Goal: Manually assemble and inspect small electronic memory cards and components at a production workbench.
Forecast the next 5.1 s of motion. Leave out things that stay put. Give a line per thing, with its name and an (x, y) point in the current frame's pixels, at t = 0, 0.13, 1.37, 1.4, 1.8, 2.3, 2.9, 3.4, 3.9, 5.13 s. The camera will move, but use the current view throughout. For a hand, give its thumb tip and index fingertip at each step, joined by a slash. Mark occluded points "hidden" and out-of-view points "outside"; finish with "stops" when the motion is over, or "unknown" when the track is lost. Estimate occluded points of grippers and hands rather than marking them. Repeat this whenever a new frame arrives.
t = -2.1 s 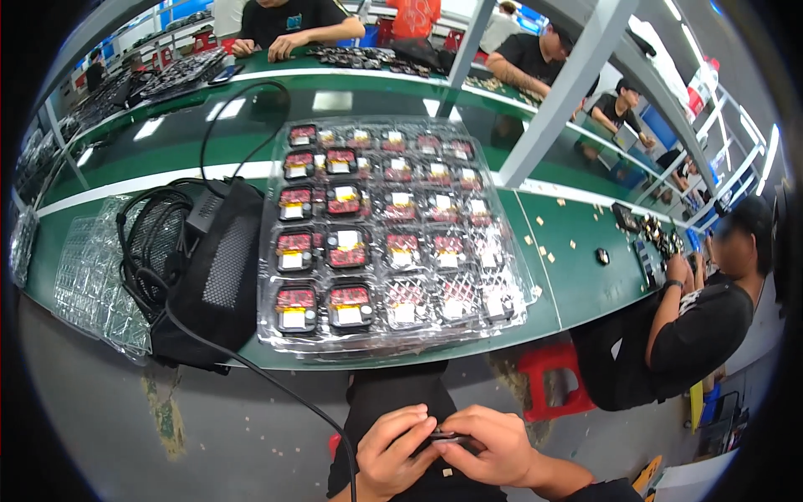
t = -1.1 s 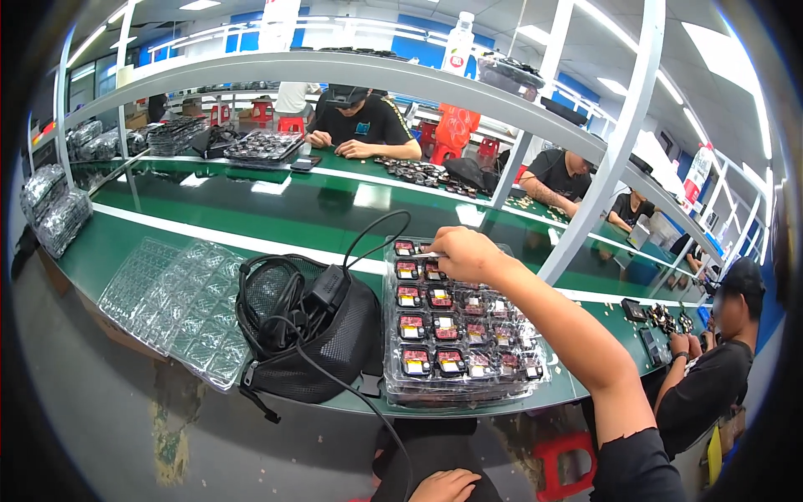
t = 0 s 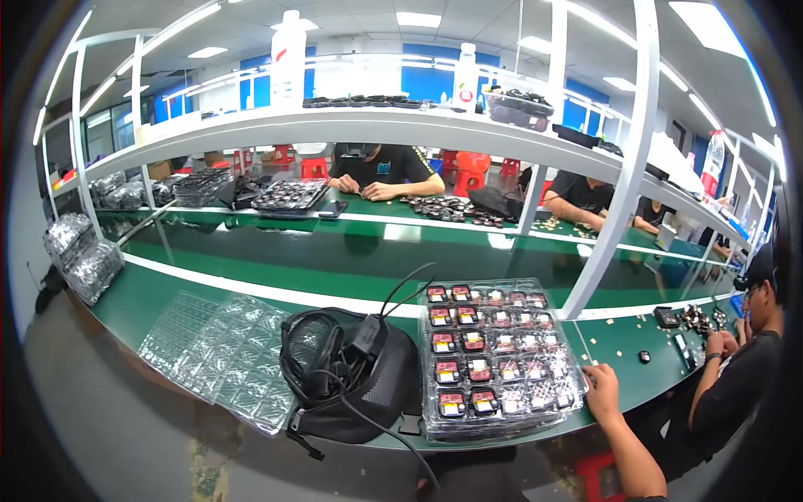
clear water bottle with red and white label: (289, 65) (289, 65) (473, 110) (515, 149) (633, 459) (626, 487) (600, 475) (758, 335) hidden (567, 455)
white bottle cap: (291, 15) (291, 15) (479, 31) (547, 70) (745, 374) hidden hidden hidden hidden (753, 300)
left hand: outside outside/(300, 483) (419, 212)/(387, 136) (454, 278)/(426, 186) outside/(604, 443) outside/(593, 493) (528, 489)/(608, 427) (630, 373)/(712, 312) (688, 318)/(773, 231) outside/(558, 456)
right hand: (582, 378)/(584, 368) (577, 375)/(580, 363) (600, 355)/(610, 339) (606, 349)/(616, 333) (704, 447)/(678, 413) (692, 480)/(694, 476) (712, 417)/(726, 408) (694, 412)/(712, 403) (684, 413)/(701, 405) (669, 402)/(667, 354)

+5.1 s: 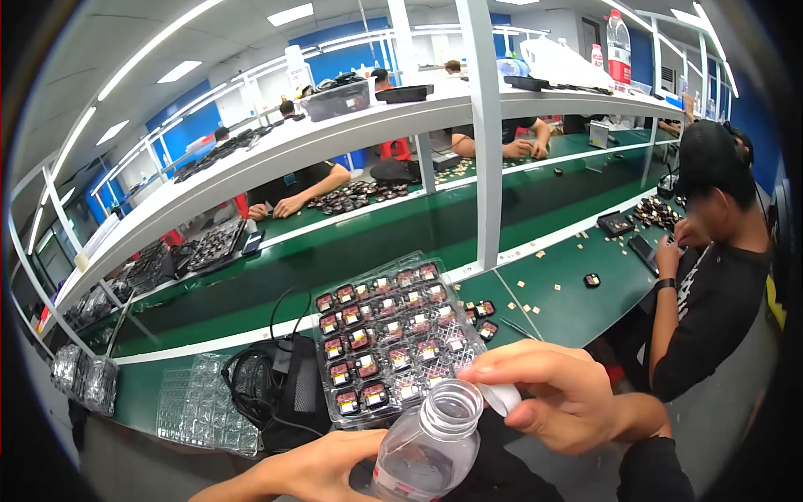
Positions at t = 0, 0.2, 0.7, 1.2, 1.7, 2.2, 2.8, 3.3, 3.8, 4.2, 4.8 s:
clear water bottle with red and white label: (427, 449) (429, 452) (423, 458) (386, 468) (289, 477) (283, 481) (286, 477) (291, 477) stops
white bottle cap: (501, 397) (497, 398) (490, 405) (518, 423) (473, 428) (455, 430) (502, 436) (480, 438) (454, 433) (456, 439) (460, 461)
left hand: outside/(420, 450) outside/(424, 458) outside/(419, 462) outside/(401, 470) (307, 495)/(338, 464) (302, 486)/(332, 472) (293, 477)/(322, 461) (295, 478)/(326, 463) unknown
right hand: (499, 425)/(476, 372) (502, 427)/(470, 368) (506, 433)/(462, 371) (519, 453)/(510, 405) (472, 430)/(471, 420) (460, 432)/(459, 426) (510, 431)/(500, 425) (487, 433)/(477, 426) (454, 440)/(454, 427) (463, 442)/(455, 433) (470, 465)/(457, 454)

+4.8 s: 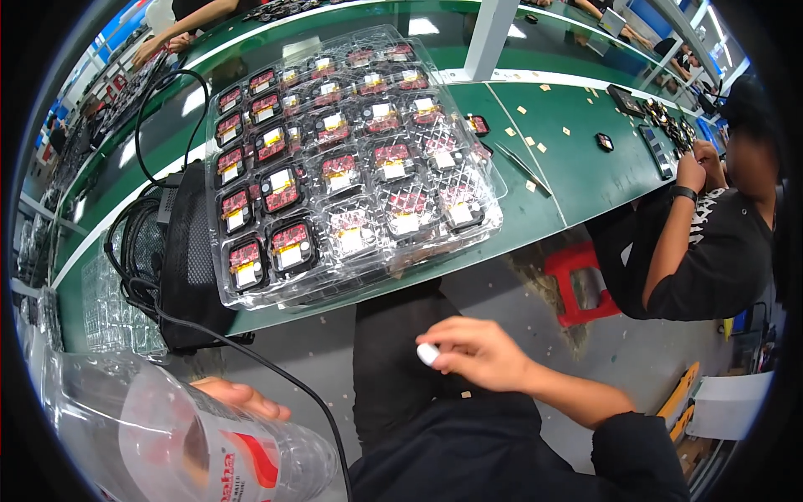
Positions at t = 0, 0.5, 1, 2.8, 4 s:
clear water bottle with red and white label: (182, 437) (253, 457) (243, 438) hidden (246, 425)
white bottle cap: (428, 354) (461, 349) (471, 340) (455, 328) hidden
left hand: (197, 437)/(238, 393) (283, 471)/(287, 381) (330, 490)/(307, 395) unknown
right hand: (441, 361)/(422, 342) (481, 361)/(455, 331) (485, 349)/(461, 314) (479, 330)/(451, 295) unknown

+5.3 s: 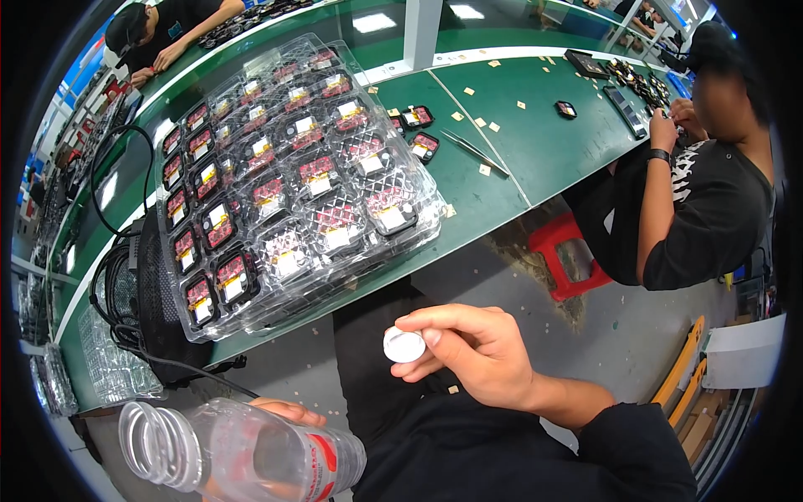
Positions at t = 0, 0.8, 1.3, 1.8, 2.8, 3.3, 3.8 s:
clear water bottle with red and white label: (251, 457) (403, 470) (409, 466) (419, 464) (404, 463) (391, 447) (433, 443)
white bottle cap: (404, 344) (387, 366) (389, 363) (398, 365) (421, 346) (502, 290) (487, 302)
left hand: outside/(291, 411) (362, 468)/(371, 423) (363, 463)/(375, 418) (362, 465)/(384, 417) (364, 461)/(375, 416) (359, 451)/(368, 387) (380, 454)/(399, 393)
right hand: (429, 333)/(396, 322) (407, 357)/(375, 342) (408, 353)/(380, 340) (412, 342)/(390, 344) (443, 337)/(411, 318) (526, 279)/(486, 272) (504, 283)/(472, 288)

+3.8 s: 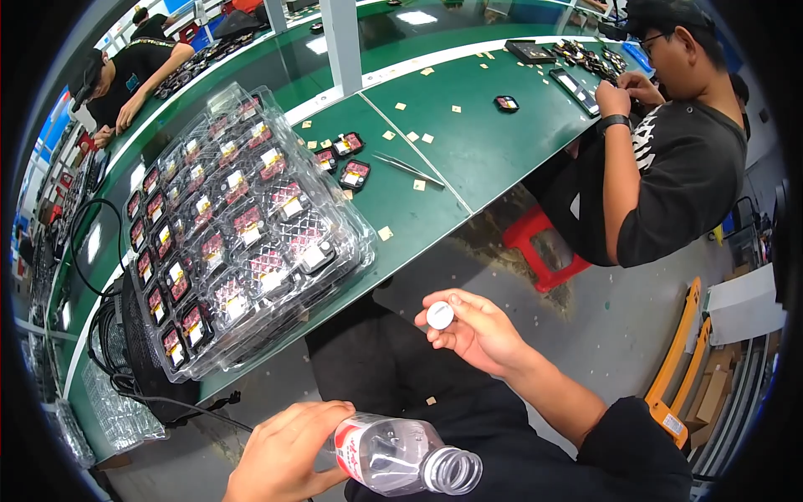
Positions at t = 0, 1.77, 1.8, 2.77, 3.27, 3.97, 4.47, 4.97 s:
right hand: (455, 294)/(424, 303) (443, 328)/(437, 322) (442, 328)/(437, 324) (456, 333)/(454, 313) (447, 322)/(429, 302) (446, 325)/(434, 304) (444, 318)/(426, 301) (444, 332)/(414, 301)

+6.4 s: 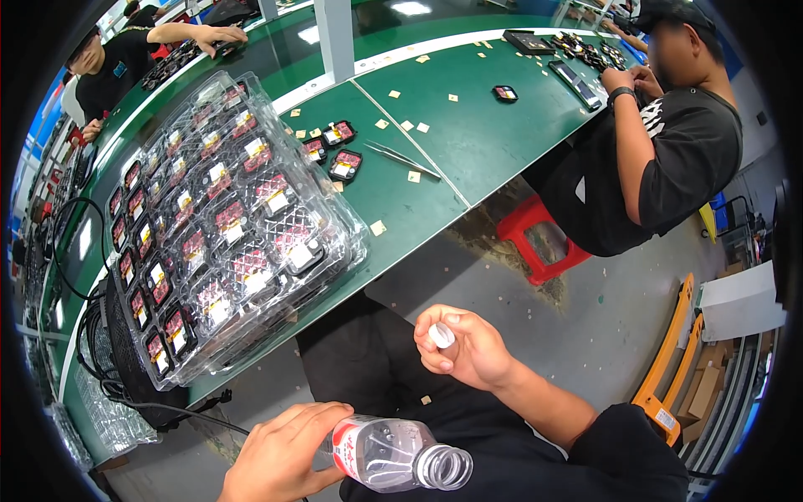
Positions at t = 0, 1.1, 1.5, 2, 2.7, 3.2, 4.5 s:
clear water bottle with red and white label: (390, 454) (388, 354) (384, 351) (384, 348) (384, 348) (390, 347) (347, 401)
white bottle cap: (442, 335) (437, 310) hidden hidden hidden hidden (438, 305)
left hand: (347, 466)/(350, 414) (365, 408)/(345, 362) (360, 405)/(339, 363) (360, 402)/(337, 360) (363, 400)/(337, 362) (365, 399)/(345, 353) (362, 423)/(327, 355)
right hand: (441, 321)/(423, 330) (440, 294)/(426, 302) (427, 292)/(417, 304) (421, 292)/(415, 305) (417, 294)/(413, 306) (414, 293)/(403, 297) (435, 299)/(429, 293)

